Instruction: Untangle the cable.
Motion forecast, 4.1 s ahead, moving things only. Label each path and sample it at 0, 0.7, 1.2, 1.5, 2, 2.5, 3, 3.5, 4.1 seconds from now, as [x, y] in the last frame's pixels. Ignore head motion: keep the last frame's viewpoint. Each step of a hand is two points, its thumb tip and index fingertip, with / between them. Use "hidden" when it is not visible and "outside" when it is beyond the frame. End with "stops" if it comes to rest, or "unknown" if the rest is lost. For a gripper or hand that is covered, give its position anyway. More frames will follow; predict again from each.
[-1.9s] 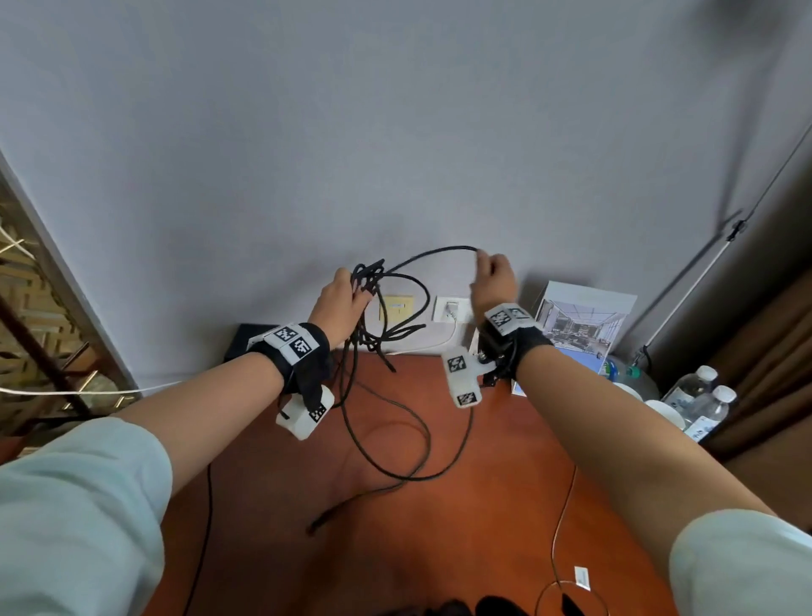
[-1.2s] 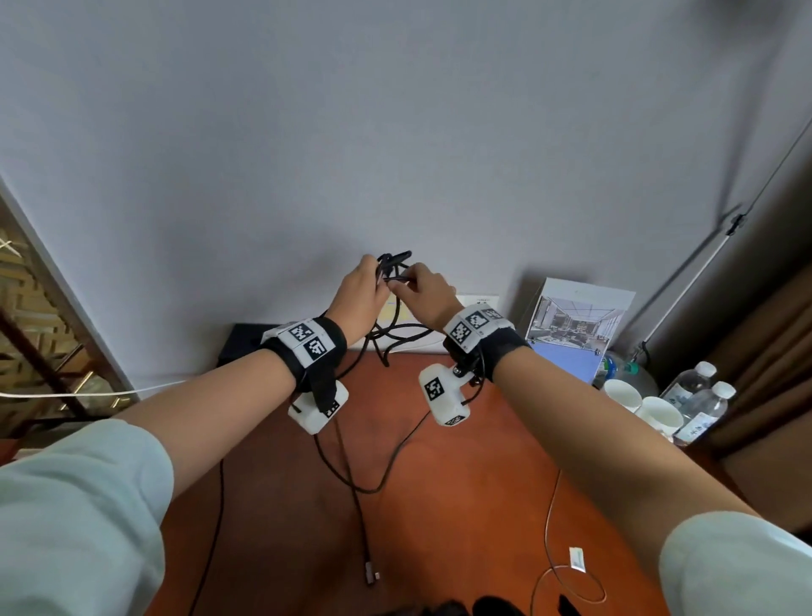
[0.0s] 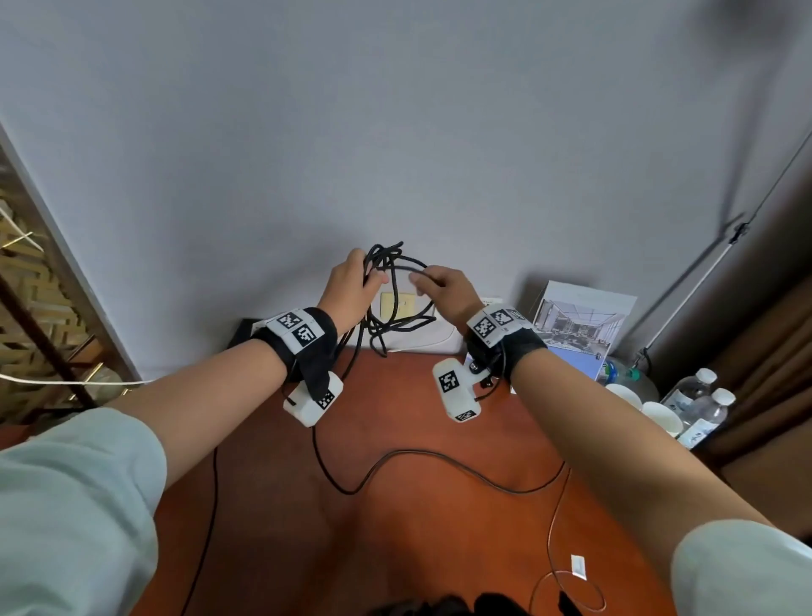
long black cable: [391, 298] [350, 304] [348, 298] [325, 299] [324, 308] [366, 313] [381, 319] [407, 312] [431, 296]
left hand: [381, 272]/[369, 275] [325, 281]/[318, 285] [329, 271]/[320, 275] [296, 269]/[289, 274] [297, 279]/[291, 281] [345, 284]/[352, 278] [374, 269]/[366, 274] [375, 282]/[387, 277] [380, 340]/[392, 337]
right hand: [409, 277]/[418, 295] [510, 311]/[500, 324] [513, 281]/[503, 305] [541, 301]/[530, 322] [513, 318]/[510, 341] [446, 347]/[452, 357] [383, 294]/[392, 309] [426, 300]/[424, 307] [462, 278]/[461, 289]

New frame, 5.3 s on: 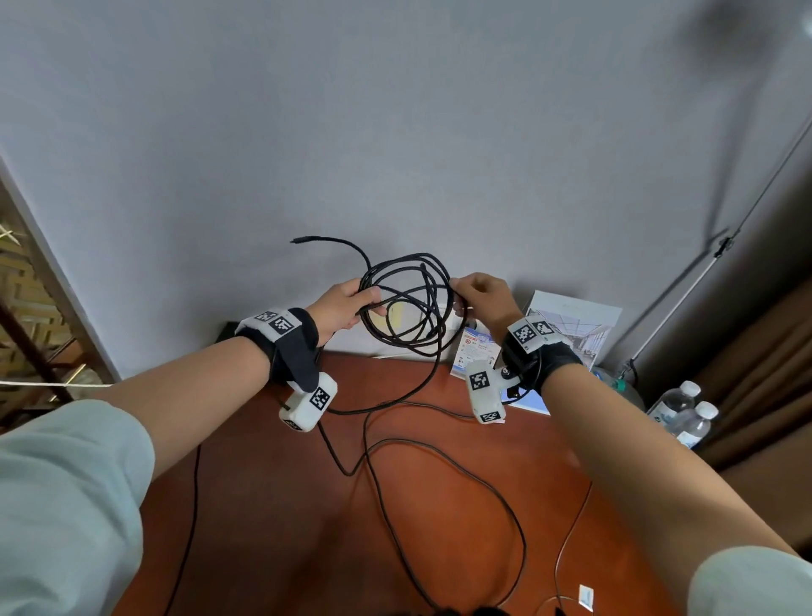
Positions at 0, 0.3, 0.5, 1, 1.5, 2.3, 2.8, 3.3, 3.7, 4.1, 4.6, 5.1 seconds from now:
long black cable: [409, 307] [404, 315] [394, 305] [392, 311] [411, 314] [392, 307] [379, 320] [347, 303] [359, 282] [367, 295] [318, 294] [362, 306]
left hand: [375, 289]/[378, 298] [372, 291]/[372, 305] [360, 285]/[361, 294] [371, 294]/[374, 303] [399, 327]/[382, 333] [379, 304]/[360, 305] [366, 316]/[350, 329] [334, 302]/[315, 313] [353, 287]/[331, 287] [351, 288]/[327, 286] [304, 293]/[276, 302] [349, 294]/[326, 295]
right hand: [452, 282]/[456, 294] [439, 298]/[455, 309] [478, 271]/[481, 283] [502, 259]/[502, 268] [495, 229]/[499, 240] [424, 289]/[428, 281] [441, 273]/[452, 291] [501, 304]/[498, 317] [442, 295]/[450, 255] [417, 280]/[421, 301] [511, 326]/[514, 329] [385, 306]/[389, 314]

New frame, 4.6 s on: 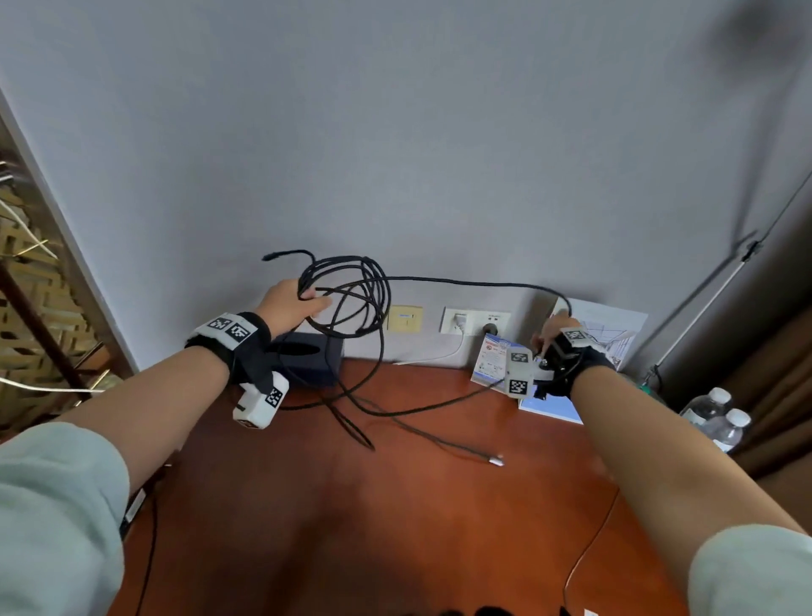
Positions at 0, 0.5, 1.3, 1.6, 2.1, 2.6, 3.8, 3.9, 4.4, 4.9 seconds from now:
long black cable: [346, 302] [391, 313] [365, 305] [414, 297] [400, 320] [379, 311] [385, 316] [391, 308] [403, 316] [364, 308]
left hand: [334, 301]/[309, 311] [380, 302]/[358, 303] [349, 299]/[325, 305] [396, 288]/[372, 284] [387, 311]/[367, 317] [375, 303]/[357, 308] [376, 305]/[353, 321] [381, 299]/[361, 308] [392, 309]/[353, 310] [354, 306]/[320, 310]
right hand: [537, 332]/[539, 335] [413, 313]/[417, 321] [534, 323]/[536, 327] [451, 322]/[457, 315] [498, 308]/[508, 315] [465, 325]/[480, 325] [534, 327]/[521, 341] [505, 319]/[492, 332] [501, 284]/[499, 315] [528, 319]/[511, 336]

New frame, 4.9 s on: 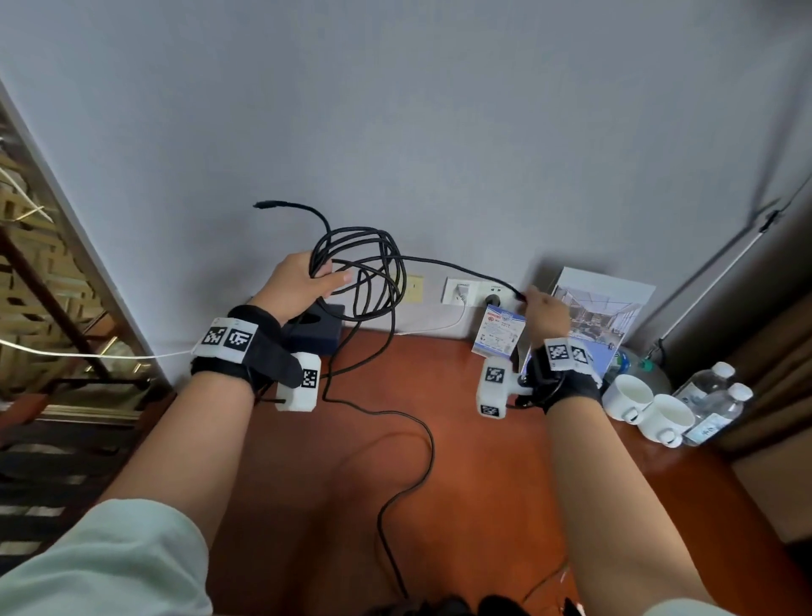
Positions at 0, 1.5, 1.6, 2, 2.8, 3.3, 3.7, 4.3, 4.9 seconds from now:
long black cable: [362, 276] [322, 286] [318, 287] [302, 318] [370, 265] [383, 268] [402, 278] [411, 286] [407, 301]
left hand: [351, 274]/[315, 276] [290, 256]/[283, 291] [284, 258]/[274, 287] [287, 284]/[286, 302] [339, 211]/[315, 246] [343, 219]/[335, 259] [391, 254]/[401, 287] [389, 278]/[402, 276] [369, 293]/[368, 294]

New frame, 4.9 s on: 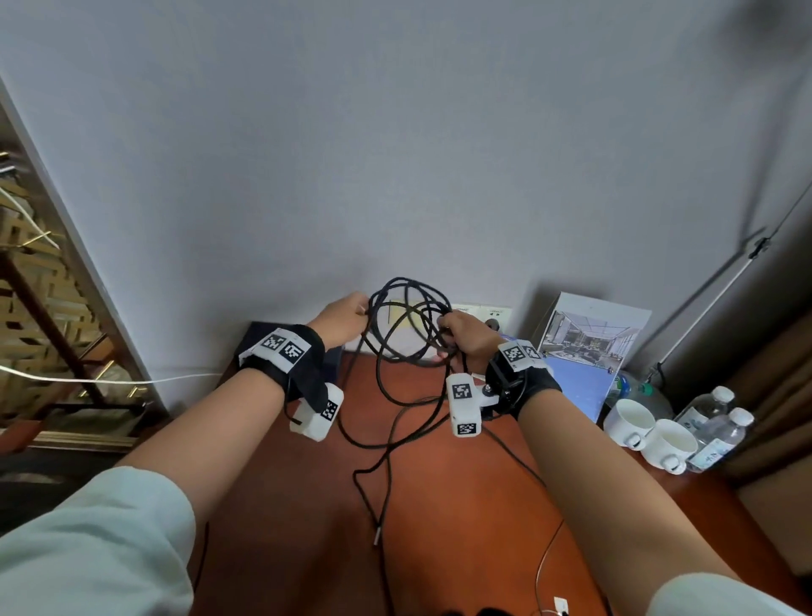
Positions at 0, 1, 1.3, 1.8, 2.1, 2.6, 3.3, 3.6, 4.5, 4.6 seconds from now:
long black cable: [409, 326] [417, 328] [442, 316] [434, 319] [432, 329] [435, 318] [433, 319] [434, 322] [434, 324] [435, 318]
left hand: [371, 319]/[369, 320] [388, 312]/[392, 316] [323, 273]/[334, 288] [376, 308]/[349, 273] [406, 303]/[400, 302] [382, 274]/[384, 290] [381, 325]/[366, 290] [397, 315]/[390, 287] [394, 303]/[399, 315] [395, 286]/[400, 299]
right hand: [440, 322]/[440, 330] [448, 303]/[454, 310] [479, 297]/[474, 307] [459, 286]/[466, 298] [446, 291]/[457, 304] [465, 274]/[471, 294] [458, 274]/[469, 293] [457, 278]/[466, 297] [468, 278]/[468, 299] [467, 278]/[466, 299]

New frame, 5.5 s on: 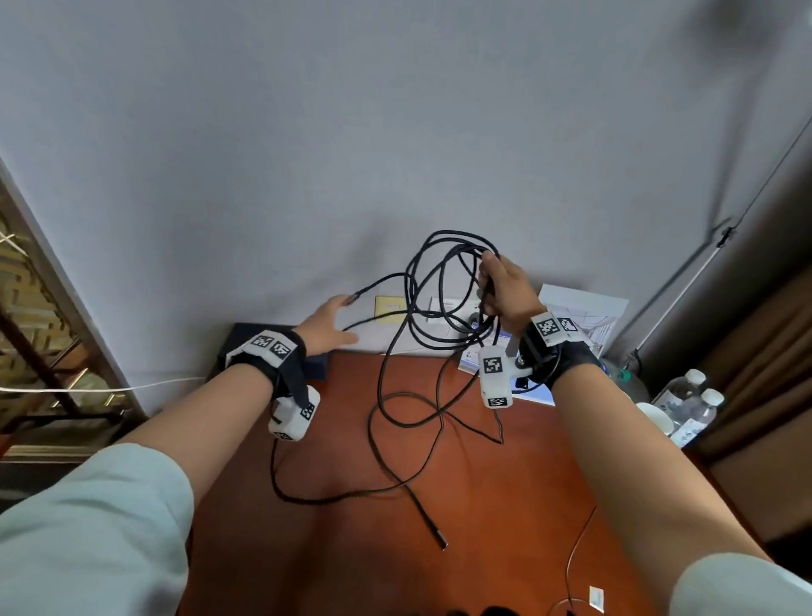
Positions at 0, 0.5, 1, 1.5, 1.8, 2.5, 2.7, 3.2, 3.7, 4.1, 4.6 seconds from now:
long black cable: [449, 298] [441, 292] [448, 295] [491, 304] [498, 293] [439, 286] [457, 285] [495, 288] [482, 288] [457, 297] [507, 288]
left hand: [354, 338]/[344, 301] [397, 314]/[406, 288] [407, 300]/[405, 305] [284, 348]/[272, 342] [270, 410]/[249, 396] [401, 301]/[425, 283] [400, 291]/[404, 301] [291, 350]/[285, 359] [310, 385]/[320, 390] [382, 310]/[381, 307] [292, 347]/[274, 353]
right hand: [487, 253]/[487, 275] [481, 242]/[485, 264] [487, 245]/[490, 268] [535, 268]/[528, 294] [542, 257]/[531, 277] [476, 234]/[481, 256] [494, 235]/[494, 259] [543, 251]/[536, 270] [535, 246]/[522, 270] [500, 242]/[508, 270] [559, 239]/[561, 272]

